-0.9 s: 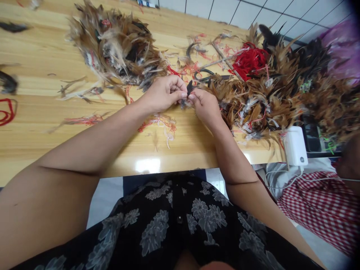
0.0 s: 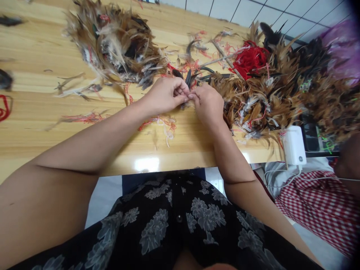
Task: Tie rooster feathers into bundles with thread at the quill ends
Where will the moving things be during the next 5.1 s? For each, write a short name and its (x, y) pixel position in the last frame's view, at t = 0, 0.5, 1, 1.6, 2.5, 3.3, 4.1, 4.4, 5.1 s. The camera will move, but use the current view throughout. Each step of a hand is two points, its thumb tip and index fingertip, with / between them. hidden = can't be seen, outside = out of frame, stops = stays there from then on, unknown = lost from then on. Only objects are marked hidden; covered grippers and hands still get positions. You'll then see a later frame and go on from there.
black feather bundle: (187, 84) (188, 85) (186, 81) (182, 80) (188, 86) (184, 97) (188, 96) (188, 92) (187, 89)
left hand: (185, 99)/(185, 97) (190, 96)/(184, 97) (190, 96)/(181, 89) (186, 97)/(183, 91) (184, 91)/(182, 90) (189, 94)/(178, 88) (194, 90)/(178, 89) (192, 84)/(176, 85) (183, 81)/(172, 79)
right hand: (185, 94)/(189, 100) (184, 90)/(188, 95) (181, 91)/(185, 95) (177, 92)/(185, 95) (177, 90)/(183, 94) (183, 90)/(183, 95) (188, 88)/(187, 91) (190, 89)/(190, 93) (188, 90)/(191, 90)

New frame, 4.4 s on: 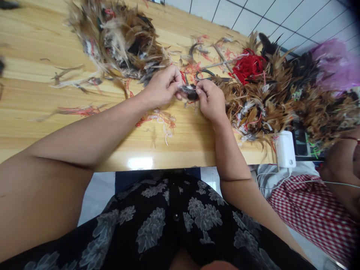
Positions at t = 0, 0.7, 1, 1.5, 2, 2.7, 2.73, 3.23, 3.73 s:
black feather bundle: (189, 92) (189, 89) (192, 88) (191, 91) (198, 64) (193, 69) (193, 68) outside hidden
left hand: (193, 85)/(178, 84) (186, 80)/(174, 78) (193, 83)/(177, 82) (190, 79)/(180, 85) (191, 87)/(180, 80) (187, 94)/(182, 83) (187, 94)/(182, 83) (153, 40)/(139, 20) unknown
right hand: (191, 89)/(190, 94) (189, 91)/(192, 90) (190, 88)/(191, 77) (194, 91)/(190, 92) (202, 80)/(199, 76) (190, 95)/(187, 93) (190, 95)/(187, 92) (188, 94)/(187, 96) (180, 99)/(179, 100)

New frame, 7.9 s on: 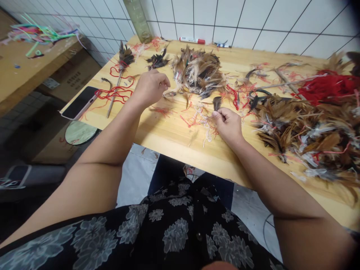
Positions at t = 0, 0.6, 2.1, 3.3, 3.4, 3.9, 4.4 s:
small gray-brown feather tuft: (217, 104) (227, 101) (211, 96) (208, 95) (208, 96) (210, 95) (210, 89)
left hand: (165, 88)/(168, 89) (178, 85)/(176, 83) (206, 102)/(203, 104) (198, 78)/(188, 81) (200, 87)/(192, 88) unknown
right hand: (212, 113)/(214, 119) (220, 108)/(221, 115) (208, 104)/(206, 108) (208, 101)/(207, 105) (209, 102)/(207, 105) (211, 95)/(211, 95) (212, 89)/(210, 94)

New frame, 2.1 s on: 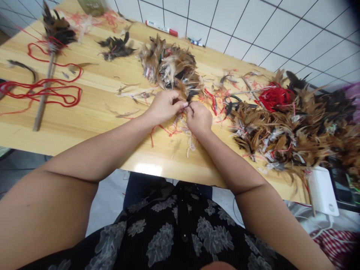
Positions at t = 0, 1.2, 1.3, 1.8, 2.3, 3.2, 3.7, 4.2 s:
left hand: (184, 106)/(181, 107) (175, 79)/(164, 82) (178, 90)/(170, 91) unknown
right hand: (186, 107)/(184, 111) (187, 104)/(185, 107) (188, 105)/(185, 108) (190, 98)/(189, 97) (191, 91)/(188, 96) (179, 100)/(180, 103) (181, 99)/(184, 106) (180, 101)/(184, 108)

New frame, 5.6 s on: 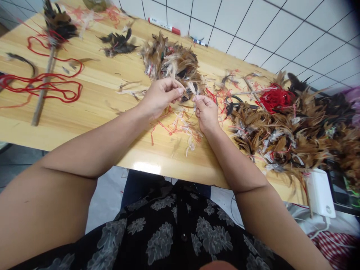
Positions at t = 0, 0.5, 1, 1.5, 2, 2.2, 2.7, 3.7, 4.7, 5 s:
small gray-brown feather tuft: (191, 90) (187, 94) (189, 97) (197, 93) (189, 97) (187, 98) (190, 95) (190, 96) (185, 97) (186, 97)
left hand: (191, 87)/(182, 91) (185, 99)/(180, 92) (188, 96)/(181, 91) (185, 99)/(184, 100) (190, 92)/(184, 97) (190, 91)/(180, 96) (190, 91)/(177, 95) (192, 103)/(184, 100) (194, 99)/(181, 99) (193, 103)/(183, 98)
right hand: (187, 87)/(191, 101) (181, 90)/(187, 104) (179, 92)/(188, 105) (192, 91)/(194, 103) (183, 96)/(186, 107) (181, 96)/(184, 108) (186, 93)/(187, 103) (183, 97)/(187, 106) (173, 100)/(181, 108) (172, 101)/(181, 109)

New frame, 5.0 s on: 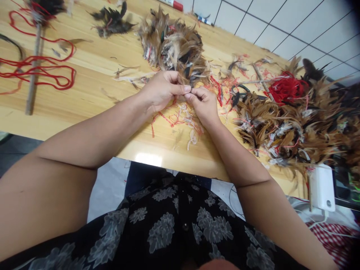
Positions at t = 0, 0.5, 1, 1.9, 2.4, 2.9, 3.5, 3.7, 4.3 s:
small gray-brown feather tuft: (188, 86) (188, 84) (188, 86) (201, 76) (199, 77) (196, 80) (203, 77) (202, 77) (200, 81)
long black and brown feather sprig: hidden hidden hidden (154, 57) (145, 24) (191, 60) (155, 53) (173, 68) (187, 93)
left hand: (197, 92)/(185, 86) (188, 92)/(182, 86) (196, 95)/(186, 90) (153, 65)/(150, 64) (151, 49)/(140, 52) (197, 76)/(182, 80) (147, 50)/(147, 51) (178, 63)/(165, 66) (190, 86)/(183, 87)
right hand: (174, 89)/(183, 99) (183, 89)/(183, 95) (183, 94)/(184, 98) (195, 80)/(198, 86) (191, 75)/(195, 88) (188, 75)/(190, 89) (193, 68)/(194, 87) (192, 70)/(194, 87) (188, 77)/(192, 89)

